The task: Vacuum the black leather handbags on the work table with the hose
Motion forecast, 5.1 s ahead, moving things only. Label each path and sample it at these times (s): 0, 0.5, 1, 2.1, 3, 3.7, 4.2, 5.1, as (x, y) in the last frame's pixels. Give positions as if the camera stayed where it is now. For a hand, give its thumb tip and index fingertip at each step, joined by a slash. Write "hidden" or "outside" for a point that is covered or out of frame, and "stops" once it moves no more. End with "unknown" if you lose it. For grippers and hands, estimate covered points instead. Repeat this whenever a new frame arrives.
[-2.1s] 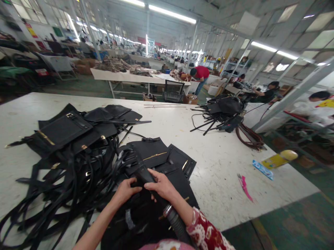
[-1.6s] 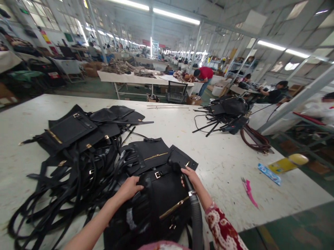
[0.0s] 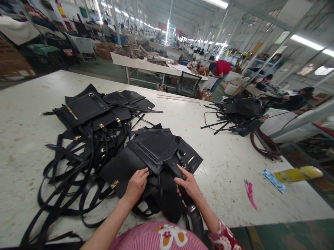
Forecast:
black vacuum hose with nozzle: (183, 189) (166, 179) hidden (181, 199) (183, 198) (180, 182) (182, 196) (153, 163)
black leather handbag with gold hardware: (145, 158) (142, 157) (144, 157) (149, 157) (147, 157) (146, 157) (143, 157) (136, 168)
left hand: (146, 177)/(150, 174) (145, 177)/(149, 176) (158, 171)/(157, 171) (147, 172)/(152, 164) (146, 173)/(150, 165) (156, 178)/(156, 171) (158, 171)/(156, 175) (155, 179)/(153, 185)
right hand: (174, 180)/(176, 165) (158, 170)/(158, 157) unknown

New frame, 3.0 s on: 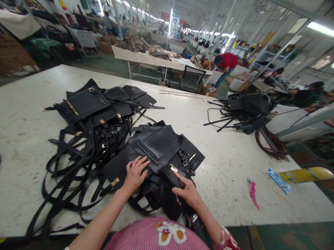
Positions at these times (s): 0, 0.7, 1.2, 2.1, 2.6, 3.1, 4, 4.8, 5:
black vacuum hose with nozzle: (183, 197) (181, 181) (182, 195) (153, 160) (158, 155) (191, 174) hidden (195, 147) (194, 161)
black leather handbag with gold hardware: (147, 154) (146, 154) (143, 154) (136, 165) (135, 171) (146, 161) (144, 160) (143, 167) (148, 168)
left hand: (145, 170)/(150, 162) (155, 175)/(156, 169) (158, 169)/(156, 173) (155, 176)/(152, 182) (152, 188)/(150, 201) (176, 169)/(178, 160) (176, 181)/(177, 163) (162, 175)/(165, 164) (136, 157)/(129, 149)
right hand: (172, 188)/(173, 170) (175, 172)/(178, 159) (175, 186)/(175, 169) (139, 151)/(138, 146) (148, 146)/(152, 136) (187, 160)/(189, 155) unknown

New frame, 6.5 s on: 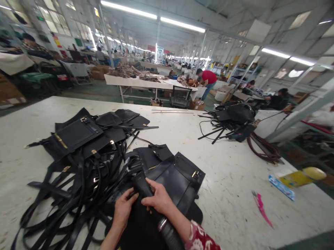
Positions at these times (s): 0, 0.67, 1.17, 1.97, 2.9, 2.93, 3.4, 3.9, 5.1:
black vacuum hose with nozzle: (151, 203) (169, 214) (163, 218) (204, 204) (205, 207) (203, 209) (162, 217) (163, 205) (164, 196)
black leather handbag with gold hardware: (164, 194) (155, 207) (160, 200) (97, 114) (85, 131) stops
black leather handbag with gold zipper: (152, 157) (152, 157) (152, 157) (152, 157) (163, 189) (163, 190) (137, 199) (131, 214) (142, 218)
left hand: (139, 194)/(138, 188) (140, 194)/(143, 194) (139, 198)/(141, 198) (91, 103)/(76, 92) (153, 208)/(159, 204) (154, 212)/(160, 208) (156, 225)/(159, 221) (158, 234)/(159, 229) (150, 208)/(151, 198)
right hand: (144, 204)/(145, 179) (162, 209)/(162, 183) (155, 217)/(153, 191) (197, 201)/(202, 184) (197, 203)/(203, 182) (196, 204)/(201, 182) (157, 225)/(156, 200) (154, 206)/(161, 184) (153, 191)/(153, 176)

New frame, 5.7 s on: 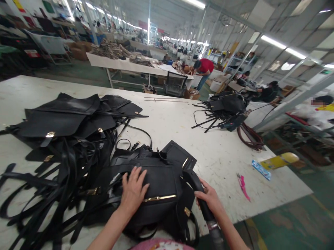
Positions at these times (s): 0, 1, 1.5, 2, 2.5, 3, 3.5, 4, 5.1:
black vacuum hose with nozzle: (202, 201) (190, 169) (191, 162) (206, 186) (207, 211) (211, 206) (200, 205) (188, 173) (205, 192)
black leather handbag with gold zipper: (149, 189) (148, 183) (148, 181) (146, 180) (148, 176) (149, 176) (150, 175) (149, 183) (157, 208)
left hand: (146, 183)/(147, 173) (170, 185)/(170, 172) (169, 183)/(170, 171) (164, 168)/(163, 161) (170, 181)/(173, 169) (171, 185)/(179, 176) (168, 188)/(175, 186) (172, 205)/(173, 201) (162, 242)/(165, 232)
right hand: (195, 191)/(196, 176) (180, 163)/(176, 159) (182, 160)/(175, 154) (199, 182)/(192, 166) (198, 205)/(194, 183) (203, 200)/(203, 181) (192, 200)/(187, 181) (178, 164)/(175, 159) (193, 184)/(194, 164)

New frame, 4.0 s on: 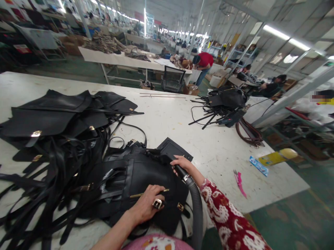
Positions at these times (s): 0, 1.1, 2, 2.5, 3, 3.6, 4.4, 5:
black vacuum hose with nozzle: (182, 172) (196, 194) (145, 195) (160, 194) (168, 201) (161, 209) (164, 212) (165, 207)
black leather handbag with gold zipper: (138, 184) (146, 209) (131, 217) (135, 219) (133, 221) (130, 224) (132, 224) (135, 220)
left hand: (163, 206)/(165, 202) (150, 246)/(153, 235) (128, 184)/(131, 180) (128, 185)/(131, 185) unknown
right hand: (170, 163)/(168, 158) (183, 186)/(186, 164) (134, 191)/(138, 167) (148, 197)/(140, 179) (159, 198)/(158, 175) (154, 220)/(154, 189) (158, 222)/(156, 189) (156, 207)/(155, 180)

